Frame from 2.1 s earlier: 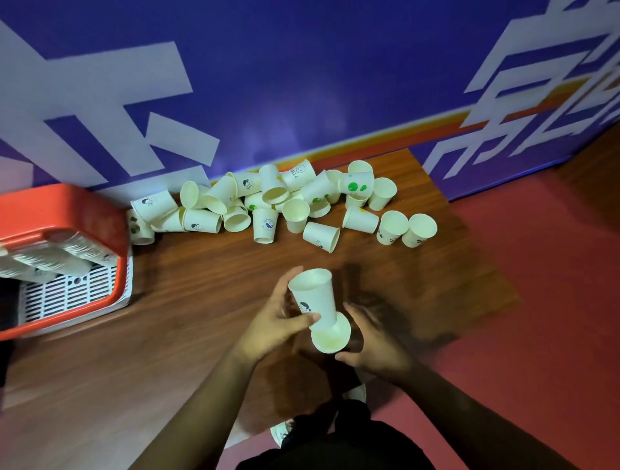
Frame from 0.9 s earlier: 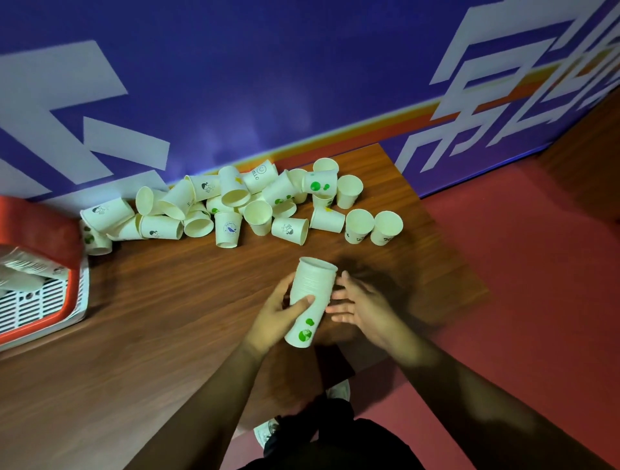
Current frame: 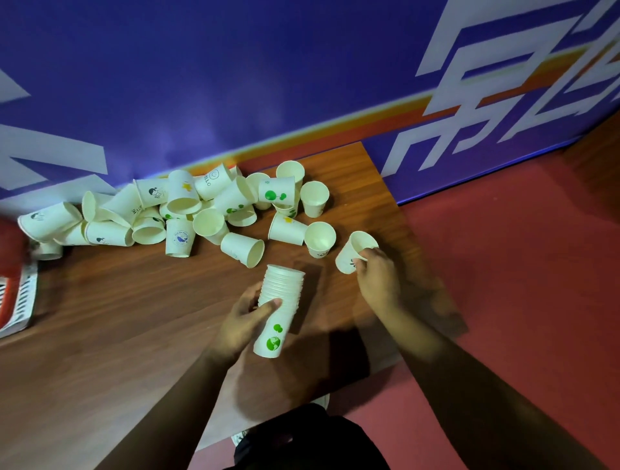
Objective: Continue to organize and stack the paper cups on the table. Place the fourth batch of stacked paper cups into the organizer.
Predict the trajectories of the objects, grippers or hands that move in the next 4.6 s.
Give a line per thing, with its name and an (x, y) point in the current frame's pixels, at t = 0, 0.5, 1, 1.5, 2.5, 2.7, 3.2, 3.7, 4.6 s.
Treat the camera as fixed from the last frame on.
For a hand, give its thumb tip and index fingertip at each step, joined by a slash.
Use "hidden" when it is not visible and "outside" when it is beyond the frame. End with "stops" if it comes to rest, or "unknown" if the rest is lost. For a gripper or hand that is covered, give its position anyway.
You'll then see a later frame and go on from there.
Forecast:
stack of paper cups with green print: (277, 311) (278, 301) (247, 303) (247, 306) outside outside outside outside outside
white paper cup with small print: (356, 252) (290, 268) hidden hidden hidden hidden hidden hidden hidden
white paper cup with smiley face: (320, 238) (320, 238) (316, 236) (299, 242) hidden hidden hidden hidden hidden
left hand: (282, 302)/(273, 284) (287, 306)/(281, 274) (249, 303)/(241, 278) (247, 306)/(239, 280) outside outside outside outside outside
right hand: (360, 258)/(360, 255) (305, 270)/(300, 271) (307, 243)/(310, 231) (308, 244)/(309, 242) outside outside outside outside outside

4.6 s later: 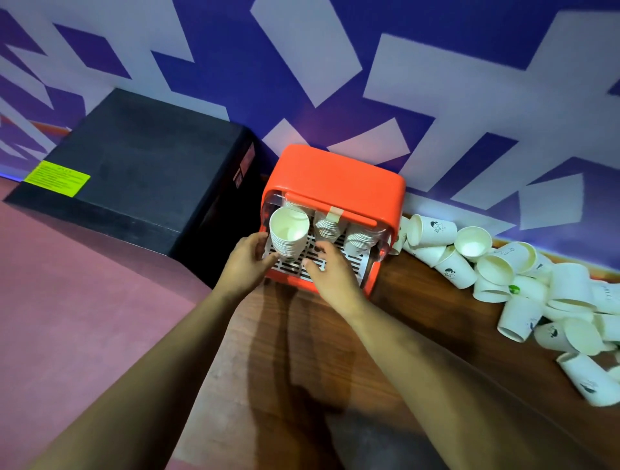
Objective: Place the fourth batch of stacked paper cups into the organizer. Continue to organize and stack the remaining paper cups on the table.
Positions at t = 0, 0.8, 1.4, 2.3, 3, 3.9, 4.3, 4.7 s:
paper cup stack with blue-logo base cup: (519, 318) (519, 318) (509, 318) (494, 379) (495, 403) (489, 410) stops
white paper cup with dark print: (455, 268) (455, 268) (453, 283) (440, 363) (456, 391) stops
white paper cup with HELLO print: (503, 264) (503, 264) (503, 264) (503, 264) (503, 264) (457, 286) (480, 310) (472, 350)
white paper cup with dark print: (570, 336) (570, 336) (570, 336) (570, 336) (570, 336) (564, 332) (577, 384) (517, 410)
left hand: (280, 255)/(275, 242) (470, 300)/(468, 275) (450, 279)/(463, 266) (453, 383)/(436, 344) (490, 390)/(453, 331) (458, 301)/(447, 273) (488, 315)/(478, 303) (476, 357)/(454, 330)
right hand: (305, 260)/(315, 242) (542, 324)/(561, 315) (522, 328)/(541, 309) (497, 401)/(515, 408) (504, 430)/(529, 385) (573, 352)/(570, 348) (584, 406)/(603, 419) (505, 435)/(537, 380)

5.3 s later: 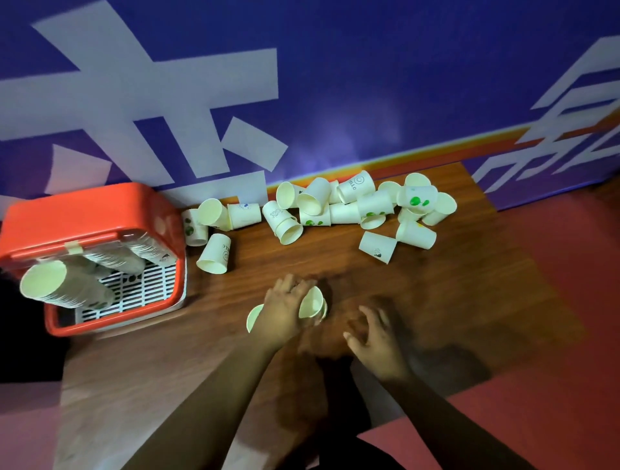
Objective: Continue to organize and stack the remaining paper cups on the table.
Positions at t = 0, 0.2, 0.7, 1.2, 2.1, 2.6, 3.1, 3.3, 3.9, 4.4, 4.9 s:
paper cup stack with blue-logo base cup: (316, 309) (316, 309) (316, 309) (316, 309) (316, 309) (316, 320) (316, 321) (316, 321) (316, 321) (316, 321) (308, 323)
white paper cup with dark print: (256, 318) (256, 318) (265, 317) (293, 282) hidden hidden hidden hidden hidden hidden hidden
white paper cup with dark print: (378, 246) (378, 246) (378, 246) (374, 246) (318, 300) hidden hidden hidden hidden hidden hidden
white paper cup with HELLO print: (214, 253) (214, 253) (214, 253) (214, 253) (214, 253) (218, 251) (220, 253) (218, 264) (220, 285) (237, 300) (267, 314)
white paper cup: (288, 231) (288, 231) (288, 231) (288, 231) (288, 231) (288, 231) (289, 231) (290, 232) (299, 250) (324, 308) hidden
left hand: (320, 322)/(314, 283) (320, 336)/(308, 282) (275, 339)/(256, 302) (303, 299)/(283, 267) (268, 333)/(251, 305) (230, 267)/(206, 254) (229, 265)/(207, 248) (228, 273)/(205, 264) (228, 290)/(212, 278) (241, 312)/(218, 299) (272, 331)/(253, 297)
right hand: (346, 336)/(361, 308) (353, 325)/(364, 306) (379, 252)/(400, 255) (382, 256)/(384, 257) (318, 314)/(320, 276) (307, 311)/(316, 279) (287, 231)/(304, 223) (278, 226)/(299, 225) (292, 250)/(312, 232) (304, 323)/(324, 284) (290, 346)/(308, 292)

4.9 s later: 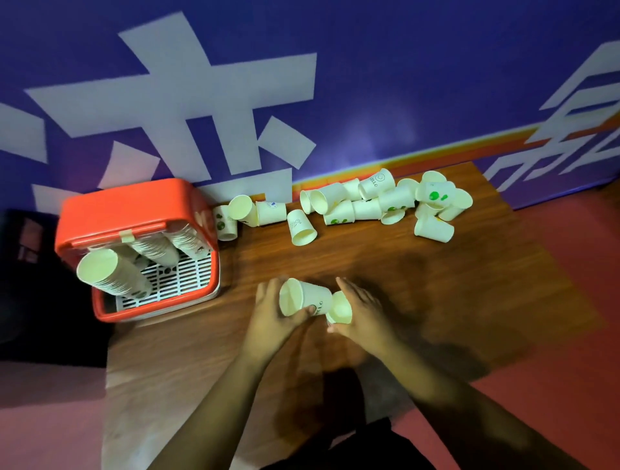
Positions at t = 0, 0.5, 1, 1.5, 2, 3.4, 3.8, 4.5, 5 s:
white paper cup with yellow print: (433, 229) (433, 229) (425, 228) (409, 248) (376, 262) hidden hidden hidden hidden
white paper cup with yellow print: (328, 198) (328, 198) (328, 198) (328, 198) (328, 198) (328, 198) (333, 193) (318, 203) (288, 244)
white paper cup with faint print: (396, 199) (396, 199) (396, 199) (396, 199) (396, 199) (396, 199) (396, 199) (396, 192) (360, 259)
left hand: (313, 311)/(292, 281) (357, 327)/(344, 291) (329, 250)/(306, 247) (312, 223)/(284, 232) (310, 233)/(284, 239) (369, 297)/(338, 277) (369, 212)/(353, 196) (339, 208)/(317, 191) (300, 246)/(281, 238)
right hand: (326, 328)/(340, 278) (398, 286)/(403, 264) (425, 240)/(433, 218) (413, 251)/(418, 229) (386, 261)/(386, 231) (399, 255)/(406, 234) (412, 208)/(421, 199) (408, 199)/(412, 201) (369, 268)/(373, 266)

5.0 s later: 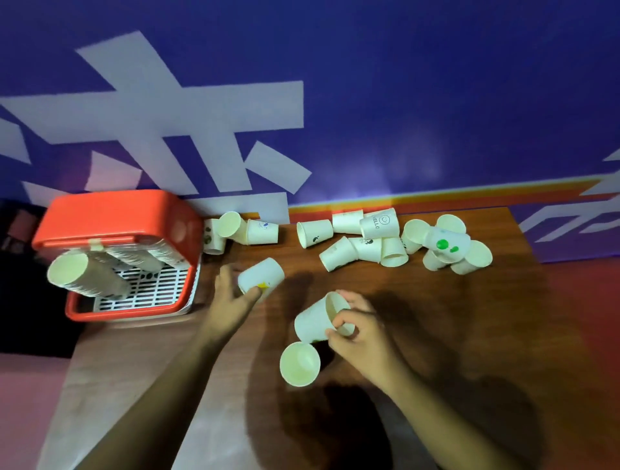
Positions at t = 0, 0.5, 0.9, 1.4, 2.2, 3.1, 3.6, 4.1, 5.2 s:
paper cup stack with blue-logo base cup: (300, 363) (297, 367) (309, 371) (288, 363) (307, 295) (270, 300) (256, 285) (227, 289) (218, 301)
white paper cup with yellow print: (261, 277) (254, 318) (282, 350) hidden hidden hidden hidden hidden hidden
white paper cup with faint print: (323, 317) (296, 365) hidden hidden hidden hidden hidden hidden hidden
white paper cup with green print: (338, 254) (338, 254) (338, 254) (338, 254) (338, 254) (334, 247) (276, 261) hidden hidden
white paper cup with blue logo: (263, 232) (263, 232) (263, 232) (263, 232) (263, 232) (263, 232) (263, 232) (263, 232) (269, 260)
left hand: (260, 289)/(245, 273) (253, 334)/(237, 316) (289, 368)/(280, 332) (296, 395)/(296, 338) (319, 299)/(302, 268) (282, 302)/(267, 276) (260, 305)/(250, 271) (234, 304)/(218, 274) (223, 312)/(208, 283)
right hand: (327, 332)/(333, 331) (282, 394)/(295, 334) (312, 395)/(330, 337) (296, 398)/(304, 359) (355, 268)/(362, 266) (339, 247)/(352, 242) (287, 260)/(286, 259) (241, 235)/(237, 218) (265, 269)/(254, 250)

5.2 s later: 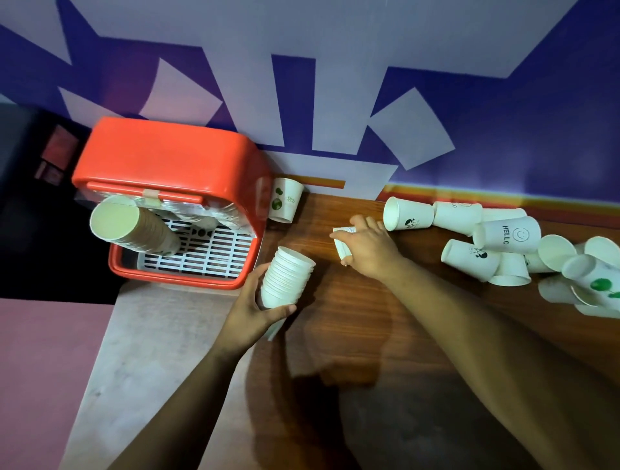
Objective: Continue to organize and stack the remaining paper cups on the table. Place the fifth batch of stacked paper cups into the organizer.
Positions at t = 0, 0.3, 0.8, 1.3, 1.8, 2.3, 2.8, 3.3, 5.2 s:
paper cup stack with blue-logo base cup: (285, 288) (292, 293) (319, 283) (311, 300) (342, 323) (293, 381) (145, 311) (165, 244) (162, 235)
white paper cup with dark print: (408, 214) (408, 214) (408, 214) (374, 209) (346, 282) hidden hidden hidden hidden
left hand: (295, 310)/(279, 267) (303, 314)/(286, 269) (328, 308)/(311, 260) (322, 323)/(305, 277) (350, 361)/(331, 301) (312, 427)/(271, 359) (147, 364)/(135, 299) (157, 281)/(151, 238) (200, 301)/(201, 281)
right hand: (343, 258)/(332, 230) (344, 231)/(350, 232) (358, 236)/(355, 236) (387, 222)/(387, 212) (380, 303)/(366, 295) (311, 375)/(312, 335) (138, 347)/(175, 289) (168, 279)/(184, 230) (277, 301)/(296, 275)

